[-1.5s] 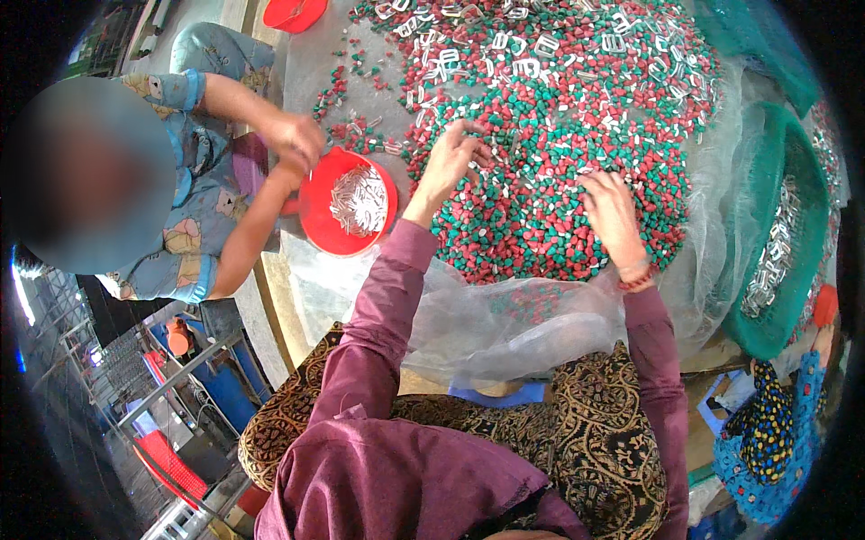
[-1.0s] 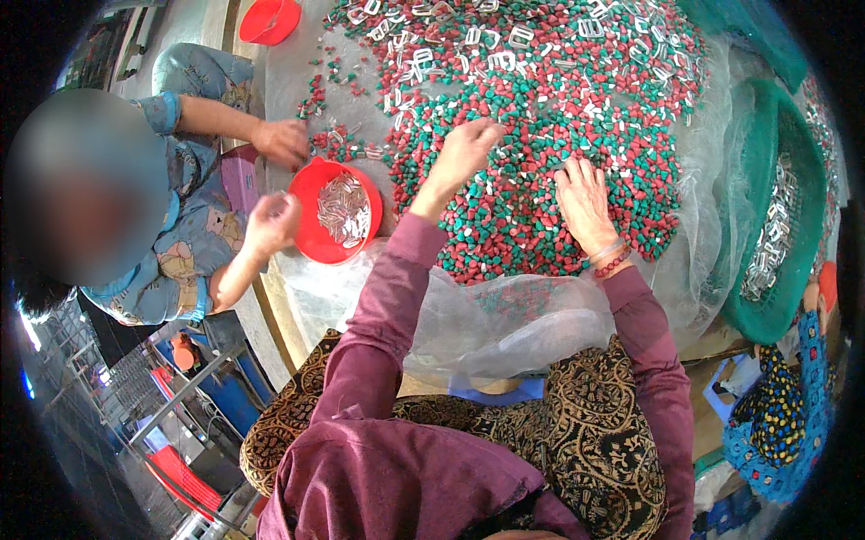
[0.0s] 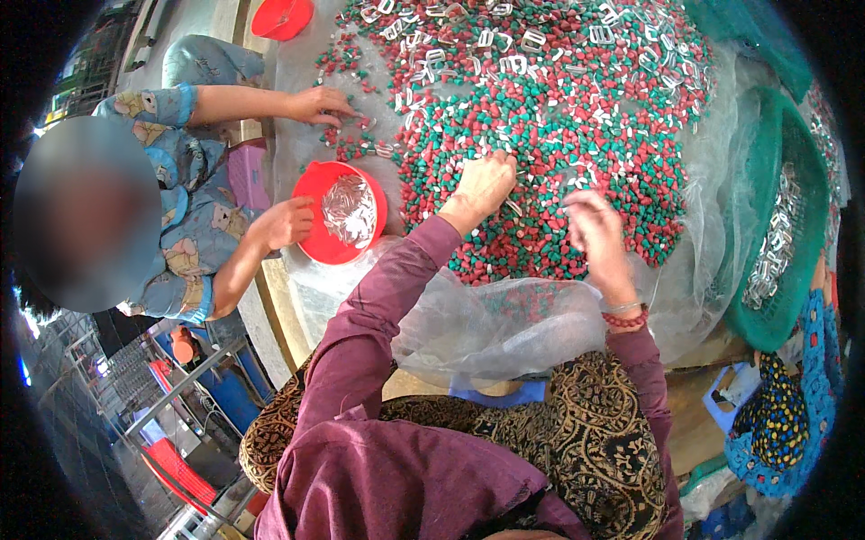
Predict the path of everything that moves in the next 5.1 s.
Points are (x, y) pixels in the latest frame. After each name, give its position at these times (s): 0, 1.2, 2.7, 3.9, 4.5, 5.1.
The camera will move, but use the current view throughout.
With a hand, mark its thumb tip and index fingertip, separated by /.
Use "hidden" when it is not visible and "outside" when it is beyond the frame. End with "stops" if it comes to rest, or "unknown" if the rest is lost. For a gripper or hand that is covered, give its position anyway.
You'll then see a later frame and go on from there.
handful of small metal pins: hidden (510, 181) (543, 165) hidden (393, 225) (331, 220)
left hand: (511, 174)/(506, 170) (523, 189)/(510, 182) (554, 157)/(552, 159) (541, 228)/(531, 226) (364, 205)/(377, 202) (305, 235)/(318, 212)
right hand: (575, 211)/(569, 202) (594, 165)/(592, 153) (605, 173)/(604, 168) (622, 249)/(626, 251) (452, 261)/(406, 234) (628, 239)/(630, 196)

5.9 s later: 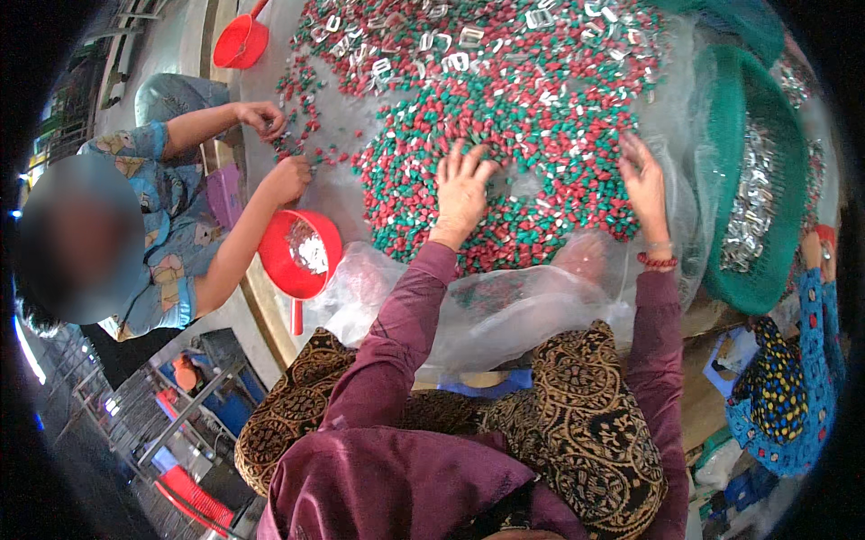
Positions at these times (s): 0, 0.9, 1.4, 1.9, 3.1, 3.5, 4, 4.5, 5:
left hand: (479, 184)/(494, 170) (517, 114)/(524, 91) (512, 168)/(514, 148) (545, 141)/(559, 114) (509, 176)/(518, 175) (513, 175)/(520, 172) (371, 171)/(404, 183) (260, 300)/(215, 295) (255, 437)/(261, 406)
right hand: (619, 159)/(621, 130) (553, 187)/(550, 154) (612, 179)/(611, 157) (610, 141)/(607, 112) (569, 174)/(573, 170) (565, 170)/(569, 164) (563, 179)/(557, 164) (491, 471)/(450, 455) (423, 488)/(380, 458)

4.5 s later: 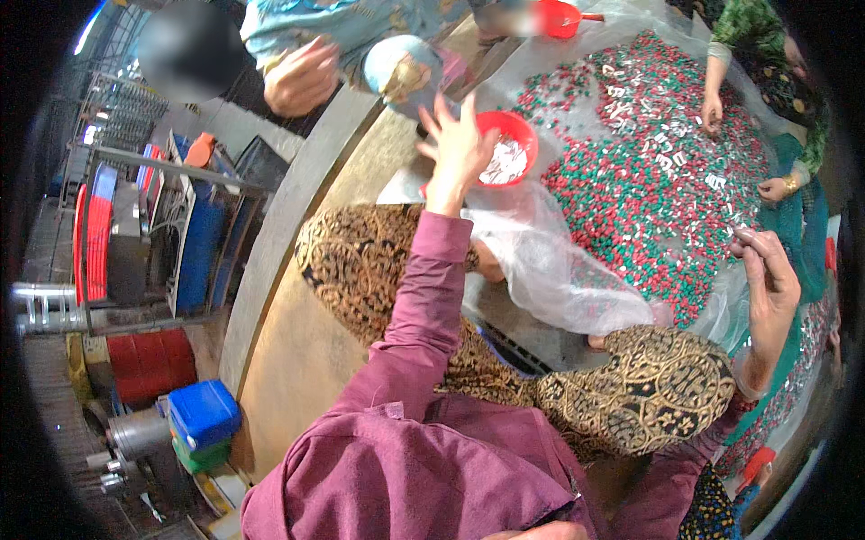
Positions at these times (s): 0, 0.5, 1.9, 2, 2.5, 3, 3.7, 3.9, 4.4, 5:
left hand: (490, 136)/(463, 95) (280, 225)/(310, 212) (540, 273)/(549, 221) (539, 274)/(548, 222) (384, 172)/(344, 61) (444, 245)/(451, 147) (542, 268)/(563, 227) (500, 274)/(529, 219) (488, 231)/(503, 192) (522, 307)/(544, 284)
right hand: (737, 253)/(732, 233) (638, 310)/(622, 267) (685, 395)/(676, 353) (684, 394)/(675, 353) (686, 395)/(675, 352) (691, 396)/(686, 351) (686, 391)/(682, 342) (636, 380)/(602, 293) (514, 531)/(432, 517) (699, 463)/(709, 424)

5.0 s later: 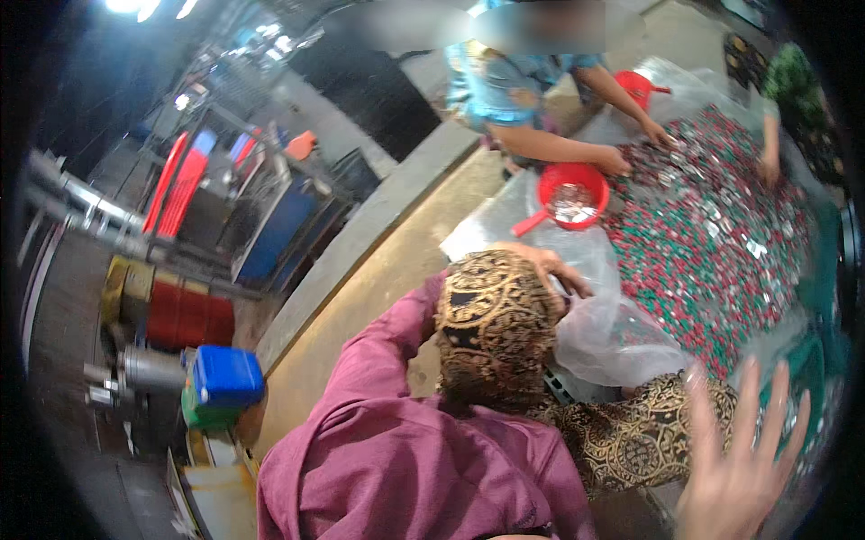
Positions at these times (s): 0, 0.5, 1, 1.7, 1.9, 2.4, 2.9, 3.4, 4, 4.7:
few small metal pins: hidden hidden hidden hidden hidden hidden hidden (687, 293) (702, 305) (700, 322)
left hand: (553, 314)/(574, 303) (596, 320)/(609, 312) (639, 236)/(641, 235) (670, 247)/(673, 245) (667, 262)/(672, 259) (665, 228)/(668, 223) (665, 228)/(666, 235) (692, 228)/(696, 229) (684, 235)/(680, 246) (669, 274)/(679, 277)
right hand: (696, 424)/(694, 362) (741, 318)/(744, 311) (698, 308)/(696, 307) (711, 328)/(706, 315) (711, 312)/(708, 299) (709, 312)/(709, 298) (705, 266)/(708, 255) (681, 284)/(682, 280) (702, 299)/(703, 301) (705, 310)/(699, 312)

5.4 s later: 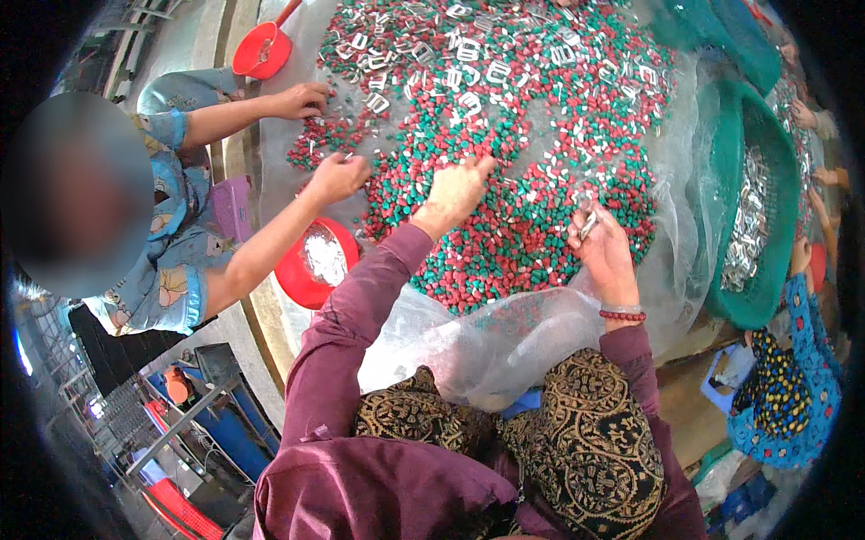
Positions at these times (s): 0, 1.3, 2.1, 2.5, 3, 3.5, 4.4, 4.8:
handful of small metal pins: hidden (591, 207) (526, 249) (443, 264) hidden hidden hidden hidden
few small metal pins: (588, 225) (599, 201) hidden hidden hidden hidden hidden hidden
left hand: (485, 184)/(490, 164) (565, 225)/(593, 217) (526, 202)/(563, 235) (449, 232)/(441, 252) (323, 267)/(314, 252) (508, 241)/(515, 219) (313, 187)/(353, 183) (429, 255)/(440, 217)
right hand: (600, 204)/(584, 204) (619, 187)/(609, 191) (512, 250)/(516, 251) (526, 238)/(509, 229) (510, 248)/(502, 229) (492, 310)/(480, 301) (498, 337)/(478, 330) (500, 322)/(481, 313)

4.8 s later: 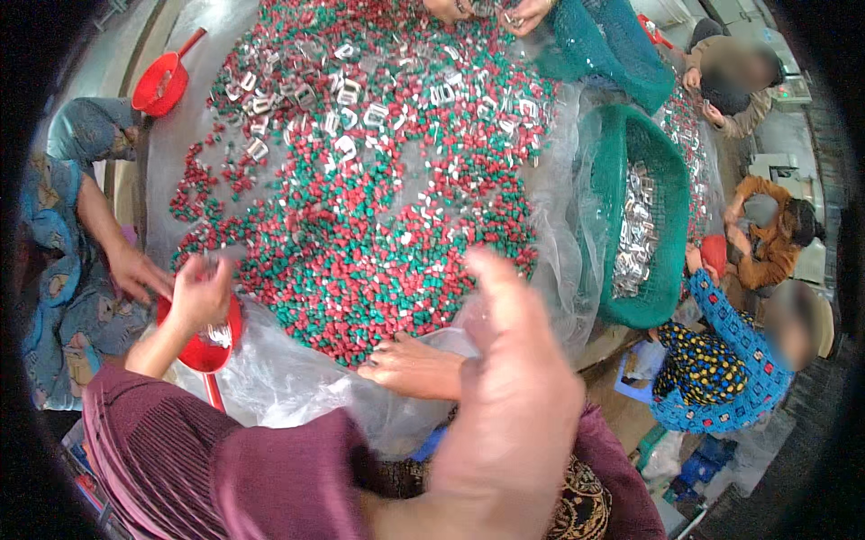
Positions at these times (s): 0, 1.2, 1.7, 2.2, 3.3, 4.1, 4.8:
bunch of silver metal buckles: hidden (360, 232) (314, 262) (304, 246) (301, 187) (328, 171) (306, 199)
few silver metal buckles: hidden (396, 234) (393, 262) (415, 257) (423, 277) (388, 246) (428, 236)
left hand: (292, 314)/(298, 273) (341, 249)/(365, 223) (313, 256)/(304, 205) (318, 206)/(316, 230) (279, 150)/(317, 154) (349, 199)/(324, 184) (292, 159)/(315, 175)
right hand: (380, 370)/(359, 364) (431, 276)/(419, 252) (393, 263)/(395, 249) (413, 256)/(405, 233) (422, 250)/(402, 256) (391, 243)/(401, 240) (415, 241)/(420, 232)

